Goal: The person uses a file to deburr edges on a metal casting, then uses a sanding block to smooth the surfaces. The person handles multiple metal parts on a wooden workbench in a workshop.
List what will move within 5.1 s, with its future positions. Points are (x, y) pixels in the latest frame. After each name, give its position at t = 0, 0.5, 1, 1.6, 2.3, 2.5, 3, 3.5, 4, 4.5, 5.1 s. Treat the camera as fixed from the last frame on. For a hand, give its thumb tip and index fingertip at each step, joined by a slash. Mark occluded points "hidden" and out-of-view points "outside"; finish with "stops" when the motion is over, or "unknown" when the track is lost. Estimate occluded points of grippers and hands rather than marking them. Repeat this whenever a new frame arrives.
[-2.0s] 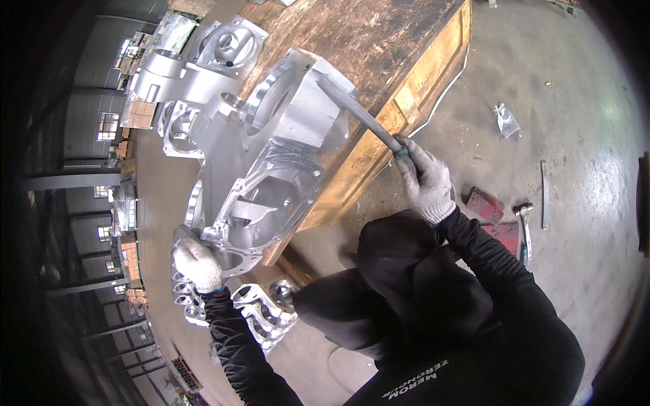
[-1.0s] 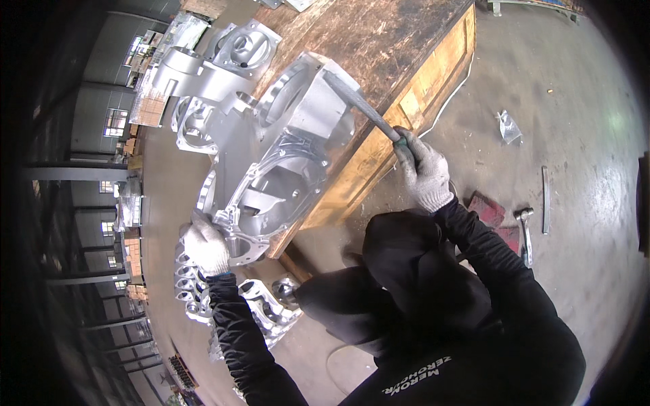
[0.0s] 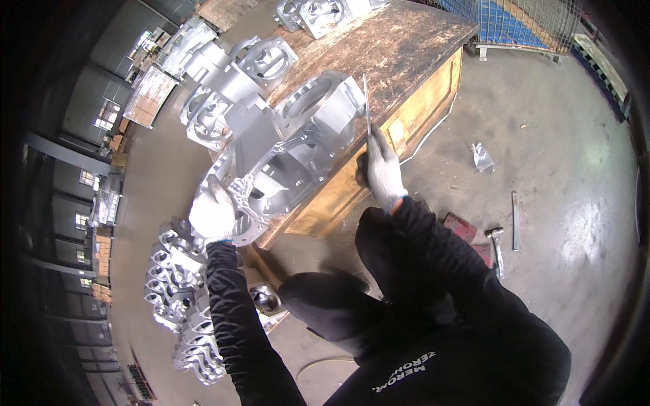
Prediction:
large silver metal casting: (270, 147) (269, 144) (270, 153) (262, 149) (268, 153) (256, 133) (224, 138) (218, 138) (248, 177) (286, 154) (274, 164)
metal file with green handle: (368, 114) (377, 113) (369, 100) (357, 86) (491, 212) (502, 248) (491, 241) (492, 249) stops
small blue and black deburring tool: hidden hidden hidden hidden hidden hidden hidden hidden hidden (506, 161) (308, 215)
left hand: (214, 182)/(212, 190) (222, 171)/(222, 179) (226, 171)/(225, 180) (228, 169)/(228, 178) (206, 186)/(202, 180) (166, 204)/(163, 194) (172, 208)/(168, 199) (179, 201)/(177, 195) (183, 238)/(186, 232) (216, 216)/(210, 209) (225, 217)/(221, 212)
right hand: (371, 139)/(369, 127) (385, 136)/(387, 117) (375, 118)/(375, 105) (366, 105)/(364, 91) (485, 224)/(494, 223) (494, 261)/(509, 256) (489, 263)/(502, 255) (449, 294)/(451, 291) (489, 290)/(493, 290) (499, 163)/(499, 151) (305, 223)/(311, 208)

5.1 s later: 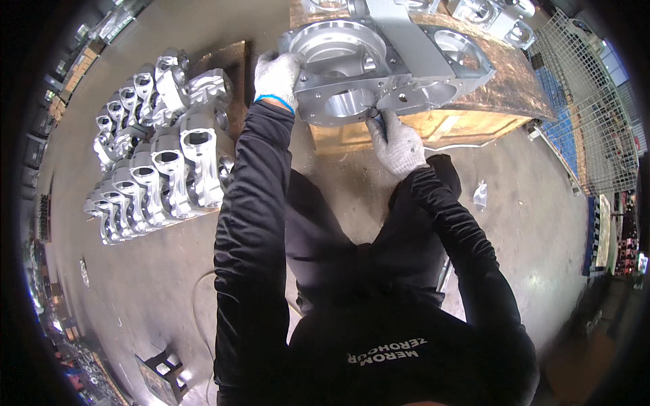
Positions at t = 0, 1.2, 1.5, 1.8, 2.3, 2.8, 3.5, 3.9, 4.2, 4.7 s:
large silver metal casting: (391, 59) (393, 65) (394, 59) (394, 62) (395, 73) (387, 78) (379, 61) (370, 57) (388, 49) (421, 45)
small blue and black deburring tool: (376, 120) (329, 131) (336, 120) (366, 107) (402, 113) (382, 128) (332, 138) (499, 55) (469, 36) (510, 102)
left hand: (299, 60)/(295, 53) (311, 56)/(300, 51) (313, 57)/(298, 52) (311, 54)/(295, 50) (305, 53)/(293, 52) (297, 60)/(299, 61) (282, 64)/(285, 66) (279, 61)/(285, 64) (272, 46)/(294, 53) outside
right hand: (371, 124)/(380, 116) (320, 124)/(328, 138) (319, 120)/(326, 125) (358, 95)/(364, 115) (398, 104)/(393, 117) (382, 121)/(372, 130) (328, 136)/(329, 134) (482, 52)/(479, 54) (460, 32)/(460, 43) (503, 91)/(490, 92)

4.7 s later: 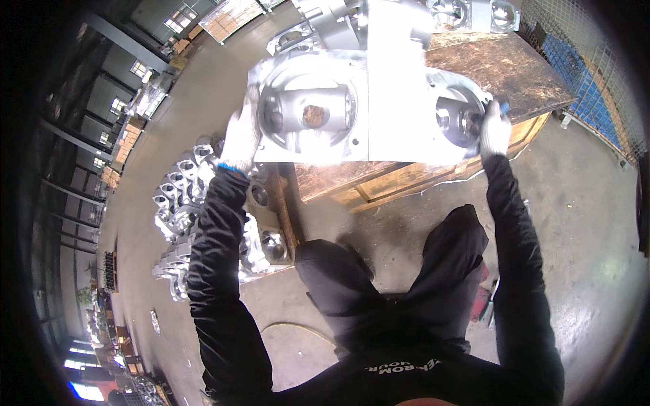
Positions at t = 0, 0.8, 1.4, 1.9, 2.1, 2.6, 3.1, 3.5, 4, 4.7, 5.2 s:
large silver metal casting: (376, 101) (384, 112) (366, 138) (362, 147) (363, 144) (365, 140) (358, 159) (360, 165) (354, 168) (354, 170) (345, 173)
small blue and black deburring tool: (503, 110) (491, 92) (387, 192) (368, 207) (341, 219) (321, 207) (355, 159) (396, 169) (370, 207) (371, 195) (370, 196)
left hand: (254, 93)/(261, 102) (298, 179)/(286, 174) (300, 193)/(289, 178) (300, 153)/(293, 138) (294, 151)/(295, 138) (271, 143)/(296, 135) (278, 147)/(295, 134) (275, 155)/(292, 141) (285, 157)/(296, 141) (292, 162)/(293, 143) (298, 165)/(300, 144)
right hand: (489, 102)/(479, 108) (479, 84)/(474, 86) (383, 196)/(391, 184) (360, 208)/(374, 206) (337, 221)/(350, 219) (320, 217)/(327, 210) (350, 162)/(353, 145) (386, 171)/(395, 163) (367, 208)/(370, 198) (365, 196)/(373, 187) (361, 197)/(373, 185)

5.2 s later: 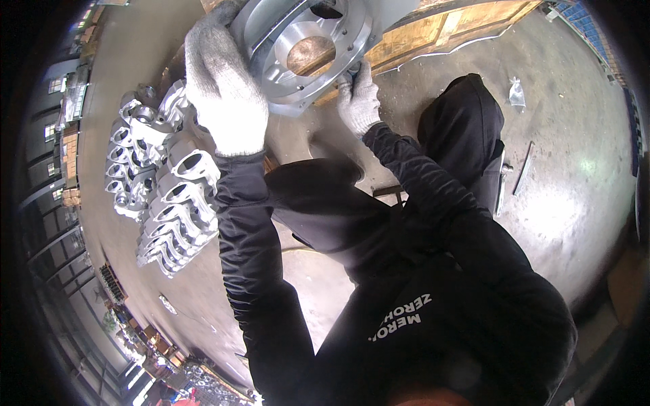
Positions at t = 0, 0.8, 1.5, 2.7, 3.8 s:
large silver metal casting: (330, 25) (331, 31) (332, 32) (331, 23) outside
small blue and black deburring tool: (351, 73) (347, 77) (333, 90) (312, 139) (286, 79)
left hand: (238, 43)/(234, 8) (237, 31)/(231, 4) (237, 39)/(232, 5) (215, 27)/(221, 9) (219, 131)/(226, 118)
right hand: (340, 76)/(352, 59) (335, 82)/(349, 64) (321, 95)/(334, 77) (305, 145)/(309, 127) (286, 97)/(292, 77)

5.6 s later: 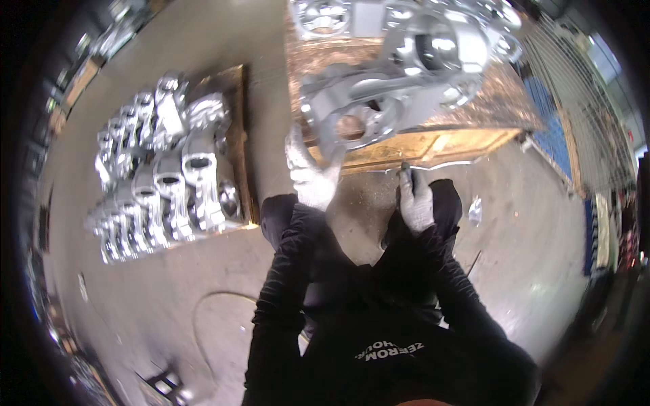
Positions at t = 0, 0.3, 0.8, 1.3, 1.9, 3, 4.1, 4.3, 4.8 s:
large silver metal casting: (398, 89) (408, 83) (384, 85) (410, 86) (406, 83) (394, 85) (426, 87) (430, 84) (368, 76)
small blue and black deburring tool: (406, 177) (451, 155) (449, 141) (431, 139) (420, 119) (481, 123) (491, 121) (481, 129) (437, 158)
left hand: (333, 146)/(295, 125) (322, 136)/(287, 120) (281, 110)/(249, 92) outside (444, 9)/outside outside (444, 18)/outside (420, 9)/outside outside
right hand: (400, 175)/(402, 168) (445, 154)/(448, 153) (449, 139)/(449, 140) (432, 136)/(431, 146) (414, 116)/(411, 127) (479, 119)/(475, 120) (485, 112)/(474, 111) (480, 121)/(465, 117) (432, 157)/(438, 146)

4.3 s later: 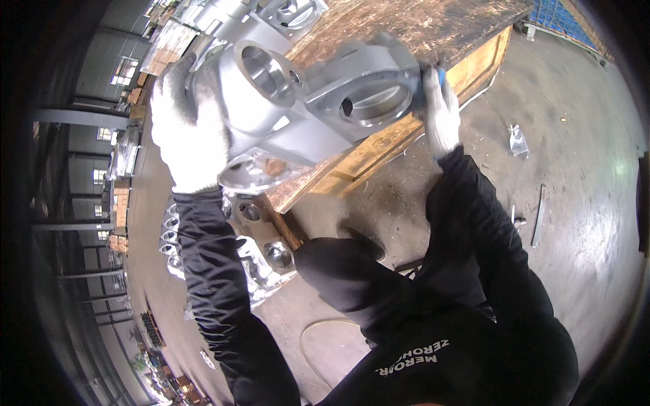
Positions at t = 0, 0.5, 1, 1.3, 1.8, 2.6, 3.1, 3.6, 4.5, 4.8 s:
large silver metal casting: (305, 112) (284, 115) (289, 117) (287, 113) (289, 116) (301, 104) (277, 120) (283, 135) (277, 123) (289, 109)
small blue and black deburring tool: (439, 78) (404, 152) (392, 171) (376, 182) (397, 108) (401, 104) (275, 102) (211, 138) (285, 86) (358, 61)
left hand: (202, 78)/(187, 61) (165, 82)/(159, 74) (167, 78)/(171, 69) (169, 75)/(174, 67) (161, 79)/(165, 69) (177, 86)/(173, 69) (186, 69)/(187, 57) (184, 68)/(184, 61) (179, 78)/(179, 71) (184, 74)/(165, 81)
right hand: (428, 73)/(413, 74) (397, 156)/(399, 136) (388, 171)/(397, 167) (376, 183)/(386, 174) (393, 120)/(397, 112) (382, 123)/(376, 101) (272, 110)/(277, 93) (209, 140)/(214, 122) (281, 100)/(277, 69) (348, 68)/(353, 65)

